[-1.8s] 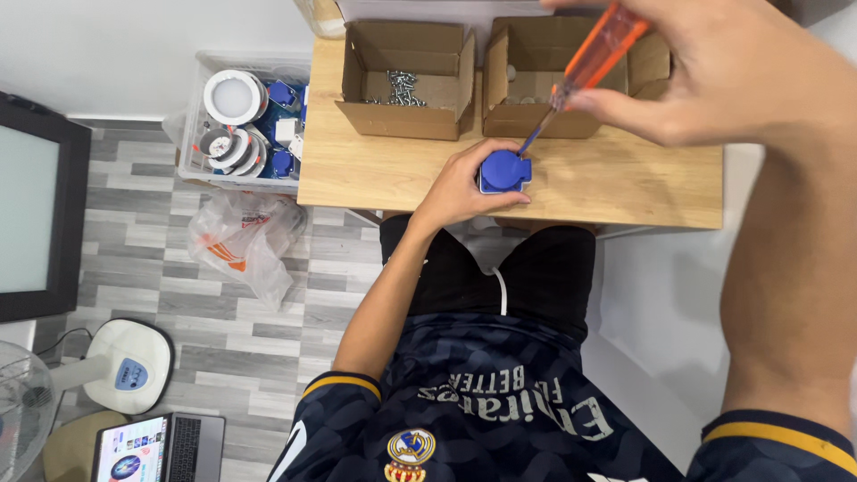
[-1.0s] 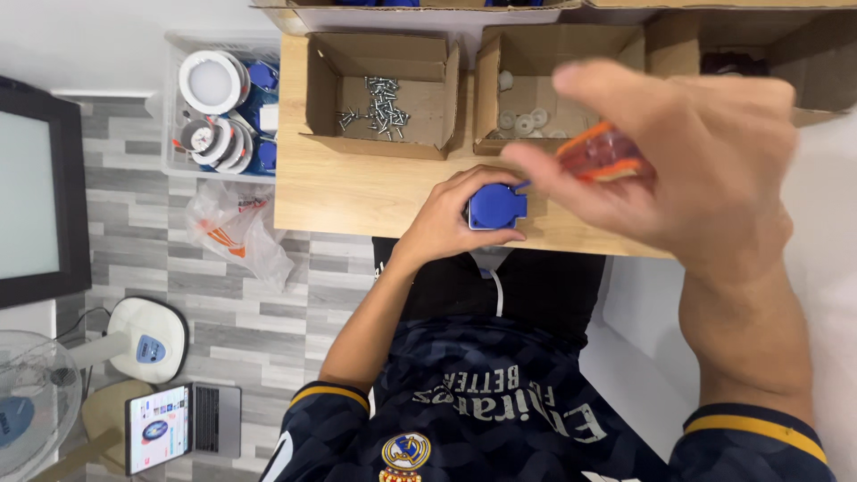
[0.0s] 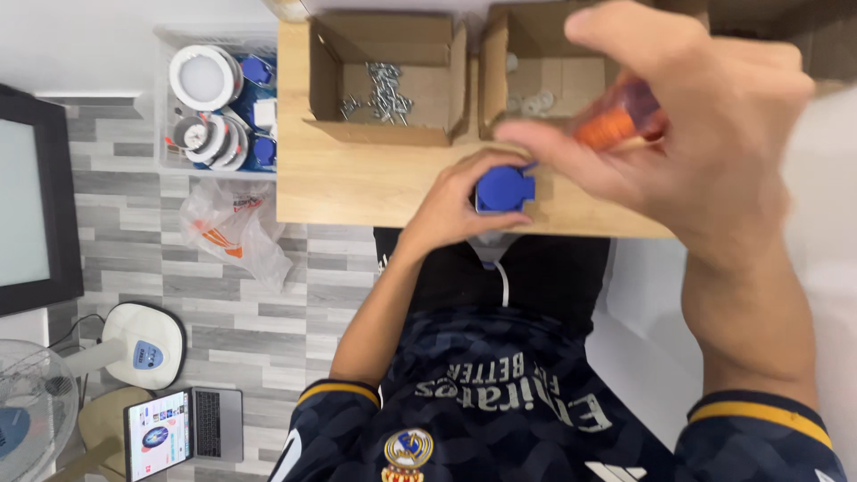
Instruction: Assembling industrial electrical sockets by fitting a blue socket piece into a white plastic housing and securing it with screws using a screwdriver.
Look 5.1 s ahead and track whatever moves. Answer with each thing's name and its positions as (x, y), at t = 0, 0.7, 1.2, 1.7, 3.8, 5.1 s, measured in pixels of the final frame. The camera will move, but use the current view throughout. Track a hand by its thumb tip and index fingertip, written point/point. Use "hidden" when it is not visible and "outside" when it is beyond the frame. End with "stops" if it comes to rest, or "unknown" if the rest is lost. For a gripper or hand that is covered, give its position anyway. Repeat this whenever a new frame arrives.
orange-handled screwdriver: (603, 130) (589, 153) (594, 135) (604, 164) hidden (537, 107)
small silver screw: (520, 158) (536, 176) (525, 173) (519, 171) hidden hidden
left hand: (533, 232)/(528, 172) (533, 229)/(525, 172) (534, 226)/(526, 173) (530, 230)/(525, 171) (537, 211)/(523, 155) (525, 221)/(505, 160)
right hand: (497, 134)/(589, 33) (596, 171)/(562, 125) (514, 169)/(596, 95) (617, 151)/(649, 196) unknown

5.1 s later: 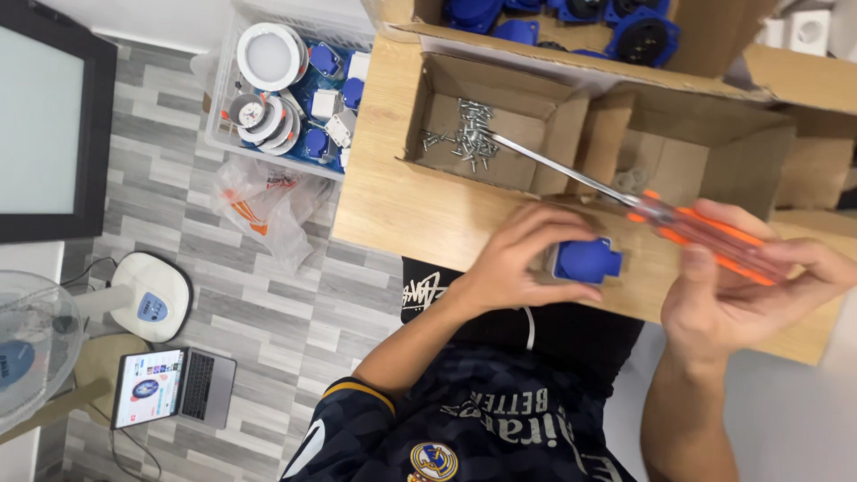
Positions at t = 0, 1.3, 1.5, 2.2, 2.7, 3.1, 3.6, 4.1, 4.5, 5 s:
orange-handled screwdriver: (649, 210) (668, 325) (660, 327) (639, 336) (669, 373) (590, 361) (445, 326) (553, 245) (602, 221) hidden
small silver screw: hidden (502, 244) (503, 242) (501, 249) (517, 299) (530, 314) (551, 338) (626, 278) (619, 276) (613, 274)
left hand: (600, 312)/(595, 246) (498, 250)/(522, 230) (497, 245)/(520, 228) (496, 252)/(517, 249) (519, 330)/(536, 273) (576, 388)/(608, 351) (439, 354)/(458, 322) (547, 253)/(512, 218) (602, 273)/(637, 257) (687, 235)/(623, 153)
right hand: (703, 251)/(773, 260) (723, 364)/(784, 370) (707, 370)/(772, 377) (674, 379)/(731, 395) (712, 425)/(810, 440) (547, 361)/(590, 343) (561, 290)/(614, 241) (571, 304)/(600, 244) stops

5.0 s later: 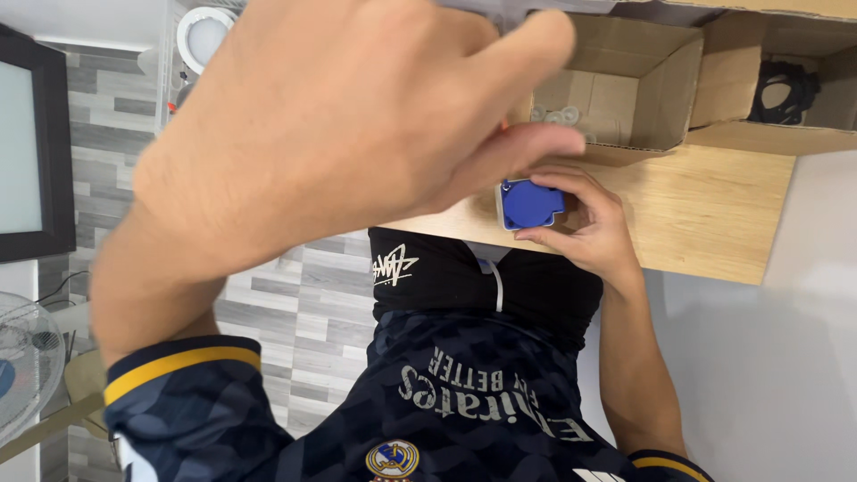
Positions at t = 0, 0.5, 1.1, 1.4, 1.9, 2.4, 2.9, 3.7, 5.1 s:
blue socket in white housing: (529, 205) (531, 208) (532, 211) (533, 220) (527, 206) (528, 207) (532, 209) (546, 217) hidden
left hand: (573, 139)/(489, 53) (569, 150)/(505, 55) (575, 182)/(542, 78) (570, 177)/(548, 65) (579, 184)/(587, 59) (563, 206)/(590, 72) (623, 190)/(562, 14) (522, 156)/(550, 148) (538, 192)/(596, 176)
right hand: (519, 247)/(538, 185) (521, 238)/(540, 211) (518, 246)/(540, 193) (517, 242)/(539, 220) (515, 247)/(535, 189) (519, 245)/(536, 189) (517, 247)/(539, 192) (518, 240)/(543, 212) (529, 227)/(555, 188)

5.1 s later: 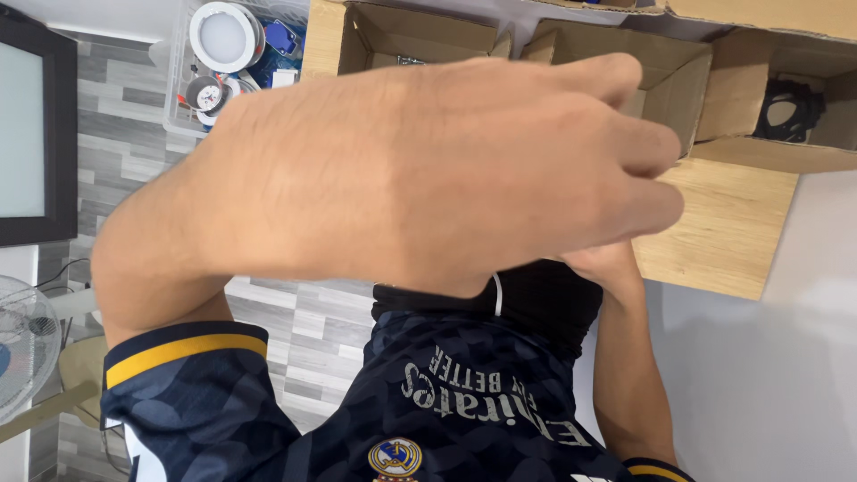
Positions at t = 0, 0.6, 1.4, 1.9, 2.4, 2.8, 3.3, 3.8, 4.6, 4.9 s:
orange-handled screwdriver: hidden hidden (548, 163) (604, 156) (582, 192) (283, 153) (271, 84) (300, 92) (281, 134) (331, 184)
blue socket in white housing: hidden hidden (524, 203) (537, 224) (525, 224) (528, 215) stops
left hand: (556, 198)/(616, 184) (599, 234)/(572, 184) (575, 240)/(592, 134) (581, 142)/(658, 169) (588, 145)/(643, 224) (205, 179)/(293, 94) (298, 124)/(291, 117) (339, 124)/(320, 111) (294, 204)/(221, 191) (260, 260)/(167, 244)
right hand: (538, 234)/(566, 196) (539, 235)/(559, 197) (527, 246)/(548, 200) (523, 254)/(539, 219) (532, 228)/(536, 215) (520, 256)/(538, 200) (521, 259)/(538, 200) (525, 262)/(540, 203) (523, 259)/(539, 201) (526, 254)/(547, 193)

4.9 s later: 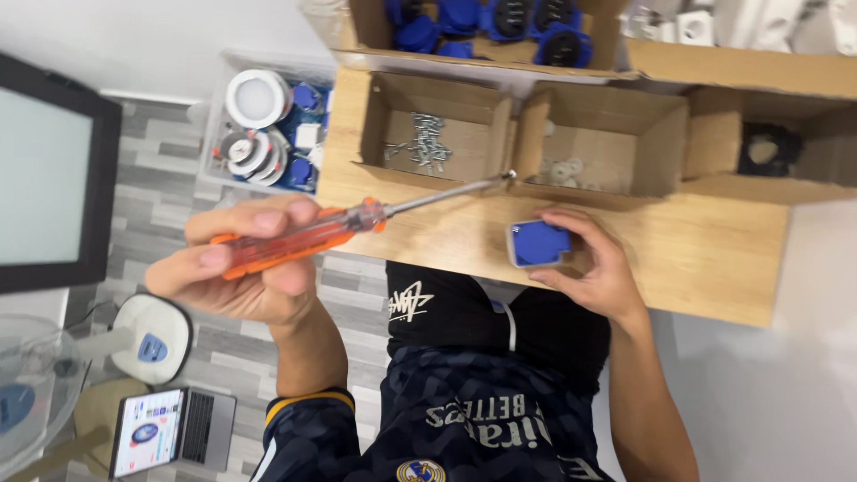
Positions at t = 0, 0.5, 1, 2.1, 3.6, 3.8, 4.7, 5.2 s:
orange-handled screwdriver: (362, 217) (460, 250) (462, 255) (466, 249) (765, 310) (732, 280) (651, 247) (655, 243)
blue socket in white housing: (538, 244) (535, 242) (535, 242) (535, 242) (539, 247) (539, 250) (532, 267) (531, 268)
small silver screw: (510, 175) (599, 255) (583, 271) (601, 280) (584, 293) (569, 267) (569, 253) (576, 255)
left hand: (302, 281)/(231, 267) (391, 279)/(347, 246) (399, 283)/(360, 248) (404, 255)/(372, 229) (549, 279)/(566, 238) (550, 273)/(570, 230) (564, 318)/(575, 254) (566, 310)/(571, 257)
right hand: (533, 281)/(549, 224) (576, 279)/(596, 263) (583, 278)/(590, 270) (600, 286)/(617, 294) (816, 324)/(774, 280) (756, 305)/(764, 253) (665, 284)/(704, 195) (581, 233)/(653, 167)

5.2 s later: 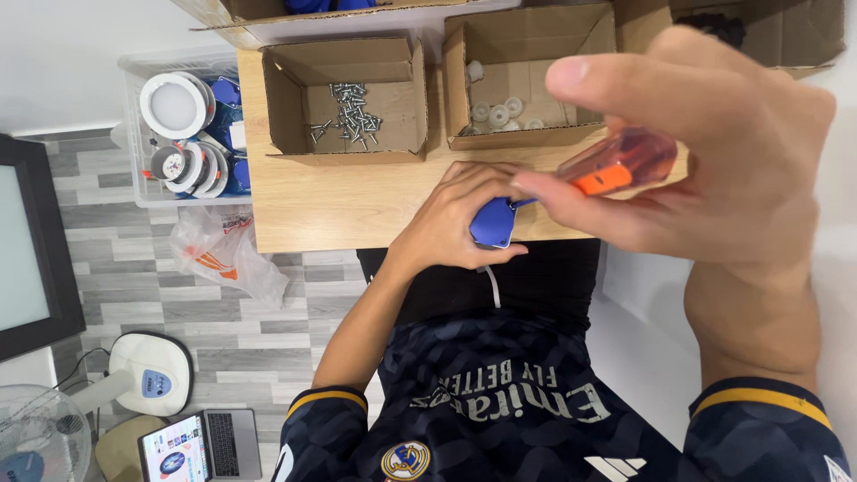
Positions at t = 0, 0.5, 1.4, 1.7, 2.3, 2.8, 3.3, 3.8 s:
orange-handled screwdriver: (589, 175) (548, 122) (573, 135) (567, 145) (571, 125) (571, 141) (574, 145) (572, 170)
blue socket in white housing: (493, 224) (489, 200) (487, 206) stops
small silver screw: (512, 206) (500, 188) (506, 186) stops
left hand: (529, 260)/(524, 205) (528, 241)/(508, 181) stops
right hand: (514, 181)/(570, 91) (566, 154)/(509, 30) (474, 206)/(577, 66) (477, 171)/(589, 75) (456, 158)/(633, 106) (560, 151)/(540, 92) (455, 184)/(593, 84) (505, 181)/(547, 82)

